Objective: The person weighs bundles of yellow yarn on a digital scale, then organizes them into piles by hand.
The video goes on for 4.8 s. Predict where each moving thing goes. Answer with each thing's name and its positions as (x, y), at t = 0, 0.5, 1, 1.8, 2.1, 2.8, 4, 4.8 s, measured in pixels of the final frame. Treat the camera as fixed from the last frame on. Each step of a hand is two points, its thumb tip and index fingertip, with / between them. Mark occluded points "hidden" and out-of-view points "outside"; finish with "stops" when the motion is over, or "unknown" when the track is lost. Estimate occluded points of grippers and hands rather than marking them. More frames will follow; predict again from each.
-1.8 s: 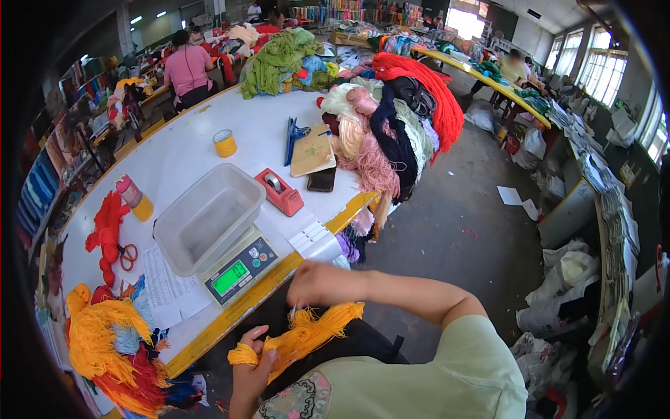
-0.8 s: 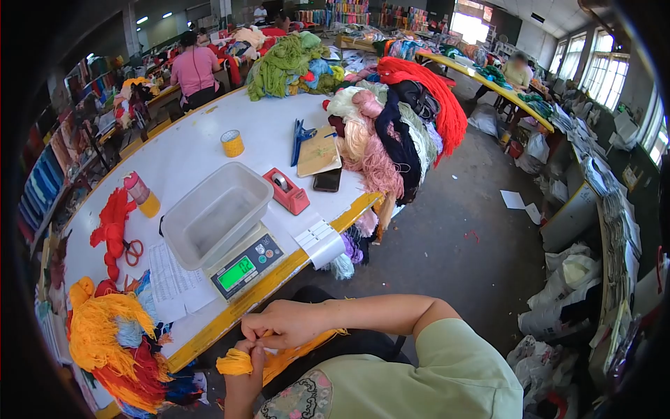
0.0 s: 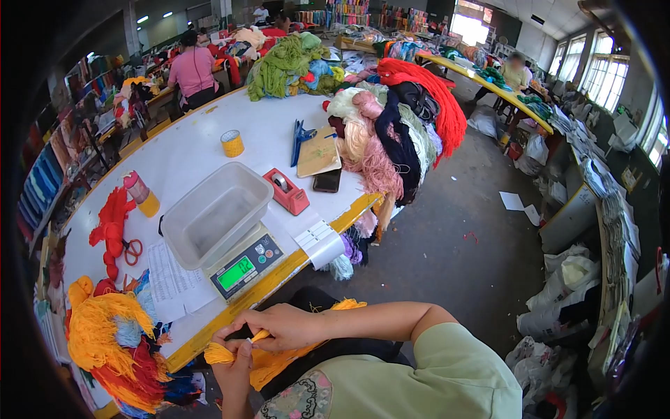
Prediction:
small yellow yarn bundle: (260, 337) (255, 330) (253, 362) hidden hidden hidden hidden hidden
small yellow yarn bundle: hidden hidden hidden (202, 336) (208, 333) (230, 339) (271, 213) (194, 235)
small yellow yarn bundle: (219, 354) (164, 393) (157, 391) (188, 344) (192, 340) (160, 383) (223, 356) (218, 374)
left hand: (246, 344)/(233, 331) (140, 380)/(145, 380) (162, 399)/(151, 355) (212, 351)/(205, 324) (218, 349)/(209, 322) (126, 388)/(124, 383) (268, 360)/(278, 363) (216, 389)/(227, 390)
right hand: (258, 347)/(242, 326) (339, 270)/(335, 269) (293, 318)/(281, 319) (217, 341)/(217, 334) (218, 332)/(218, 328) (291, 288)/(299, 293) outside (226, 247)/(219, 240)

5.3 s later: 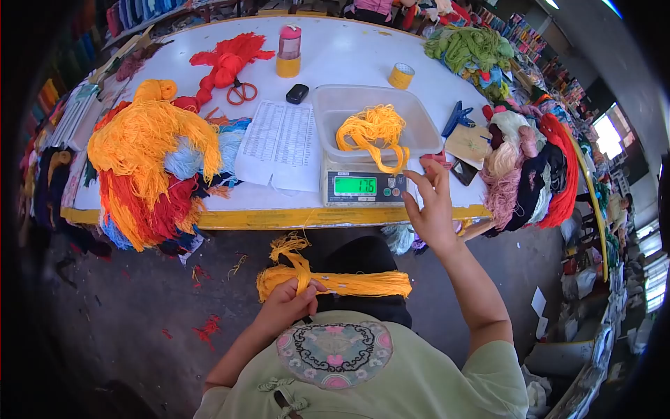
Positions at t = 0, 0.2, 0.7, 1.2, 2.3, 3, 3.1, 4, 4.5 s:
small yellow yarn bundle: (374, 131) (374, 131) (387, 177) (380, 186) (378, 184) (374, 187) (372, 191) (372, 195) (305, 282)
small yellow yarn bundle: (298, 267) (295, 268) (311, 268) (328, 268) (338, 254) (322, 259) (328, 259) (303, 249) (187, 251)
small white label: hidden hidden hidden hidden (389, 278) (355, 261) (362, 275) (332, 260) (343, 281)
left hand: (313, 288)/(323, 290) (310, 292)/(319, 293) (337, 278)/(343, 249) (352, 284)/(360, 269) (366, 278)/(366, 246) (352, 269)/(351, 261) (356, 273)/(355, 264) (332, 266)/(331, 257) (143, 236)/(153, 244)
right hand: (407, 195)/(409, 173) (400, 184)/(399, 162) (346, 279)/(349, 275) (435, 231)/(436, 224) (403, 274)/(404, 269) (362, 262)/(362, 243) (365, 270)/(365, 257) (391, 261)/(388, 251) (437, 283)/(438, 279)

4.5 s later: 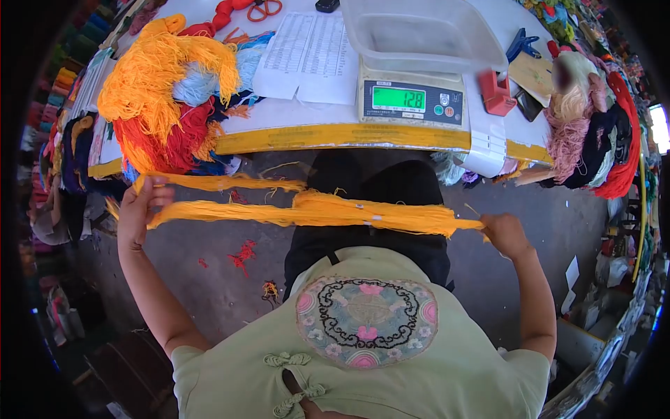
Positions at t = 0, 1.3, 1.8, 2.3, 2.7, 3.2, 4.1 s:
small yellow yarn bundle: (325, 216) (415, 239) hidden hidden hidden hidden hidden
small yellow yarn bundle: (199, 182) (399, 191) (388, 236) (357, 296) (370, 286) (389, 209) (386, 173)
small white label: hidden (492, 163) (399, 233) (378, 272) (387, 281) (381, 210) (394, 169)
left hand: (149, 175)/(163, 181) (404, 205)/(414, 140) (395, 251)/(408, 180) (375, 299)/(398, 234) (380, 277)/(374, 267) (382, 195)/(381, 212) (383, 169)/(382, 144)
right hand: (485, 230)/(487, 227) (494, 176)/(500, 174) (410, 234)/(418, 226) (381, 287)/(369, 260) (397, 270)/(399, 243) (385, 216)/(386, 202) (389, 182)/(400, 148)

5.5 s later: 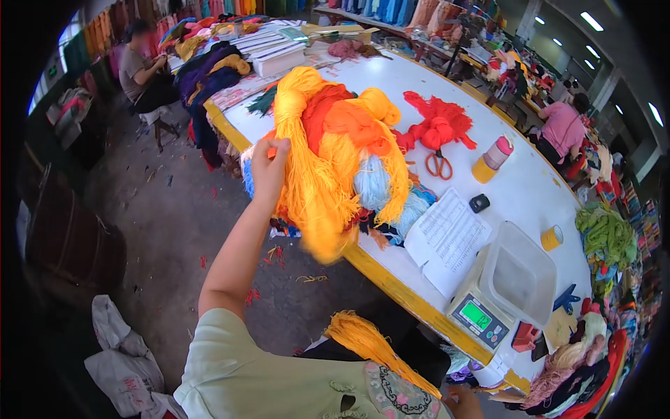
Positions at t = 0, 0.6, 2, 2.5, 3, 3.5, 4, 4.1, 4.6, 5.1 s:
large yellow yarn skein: (301, 162) (243, 160) (398, 270) (409, 338) (427, 345) (439, 325) (446, 324) (443, 322) (477, 312) (421, 308)
left hand: (288, 144)/(282, 145) (229, 151)/(234, 131) (383, 295)/(388, 240) (402, 330)/(416, 310) (426, 331)/(437, 311) (450, 320)/(472, 298) (459, 313)/(466, 300) (469, 329)/(476, 314) (340, 376)/(384, 387) (452, 298)/(469, 275)
right hand: (445, 398)/(451, 391) (425, 393)/(431, 383) (408, 295)/(436, 252) (428, 351)/(439, 332) (462, 345)/(471, 331) (464, 334)/(472, 315) (461, 334)/(488, 303) (447, 325)/(482, 288) (540, 276)/(532, 246) (432, 315)/(440, 304)

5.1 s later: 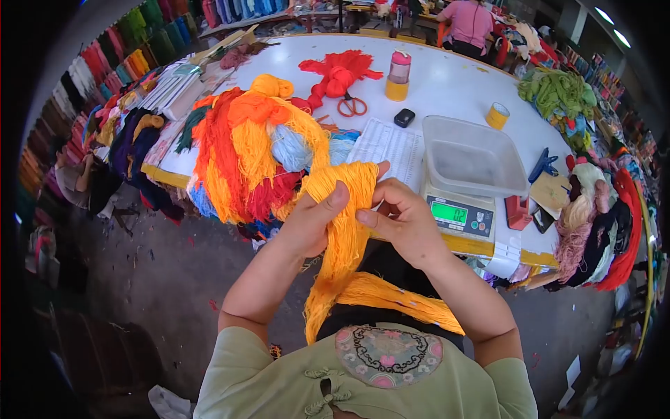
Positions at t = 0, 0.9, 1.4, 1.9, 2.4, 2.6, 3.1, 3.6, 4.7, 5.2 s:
large yellow yarn skein: (345, 215) (329, 246) (312, 251) (260, 257) (309, 255) (319, 257) (330, 283) (371, 275) (282, 251) (285, 260)
thin yellow yarn bundle: hidden (450, 138) (442, 110) (483, 232) (505, 300) (512, 305) (498, 333) (415, 292) (499, 312) (502, 309)
left hand: (340, 182)/(373, 165) (303, 249)/(307, 253) (301, 287)/(300, 283) (197, 246)/(207, 229) (220, 201)/(227, 208) (237, 201)/(242, 211) (266, 252)/(275, 259) (382, 284)/(381, 267) (222, 202)/(227, 212) (223, 212)/(232, 215)
right hand: (361, 216)/(366, 205) (513, 65)/(503, 74) outside (589, 172)/(580, 180) (579, 286)/(581, 289) (585, 290)/(587, 293) (547, 319)/(549, 316) (410, 286)/(416, 285) (537, 298)/(541, 301) (539, 302)/(541, 303)

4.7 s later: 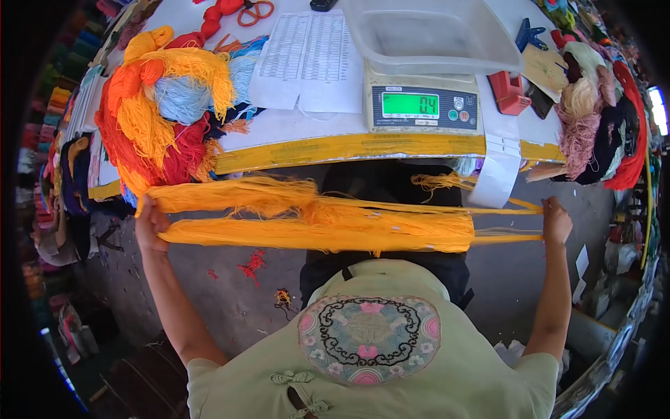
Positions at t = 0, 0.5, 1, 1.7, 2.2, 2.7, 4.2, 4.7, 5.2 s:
large yellow yarn skein: (225, 213) (231, 222) (339, 212) (241, 231) (163, 243) (223, 230) (91, 255) (100, 237) (79, 271)
thin yellow yarn bundle: (502, 218) (506, 215) (444, 198) (514, 220) (559, 236) (580, 21) (421, 35) stops
left hand: (143, 196)/(152, 204) (148, 207)/(156, 205) (370, 239)/(366, 222) (173, 223)/(178, 232) (129, 230)/(139, 216) (183, 221)/(189, 212) unknown
right hand: (546, 202)/(551, 205) (550, 208)/(552, 208) (403, 237)/(413, 232) (559, 217)/(563, 217) (610, 231)/(608, 216) unknown

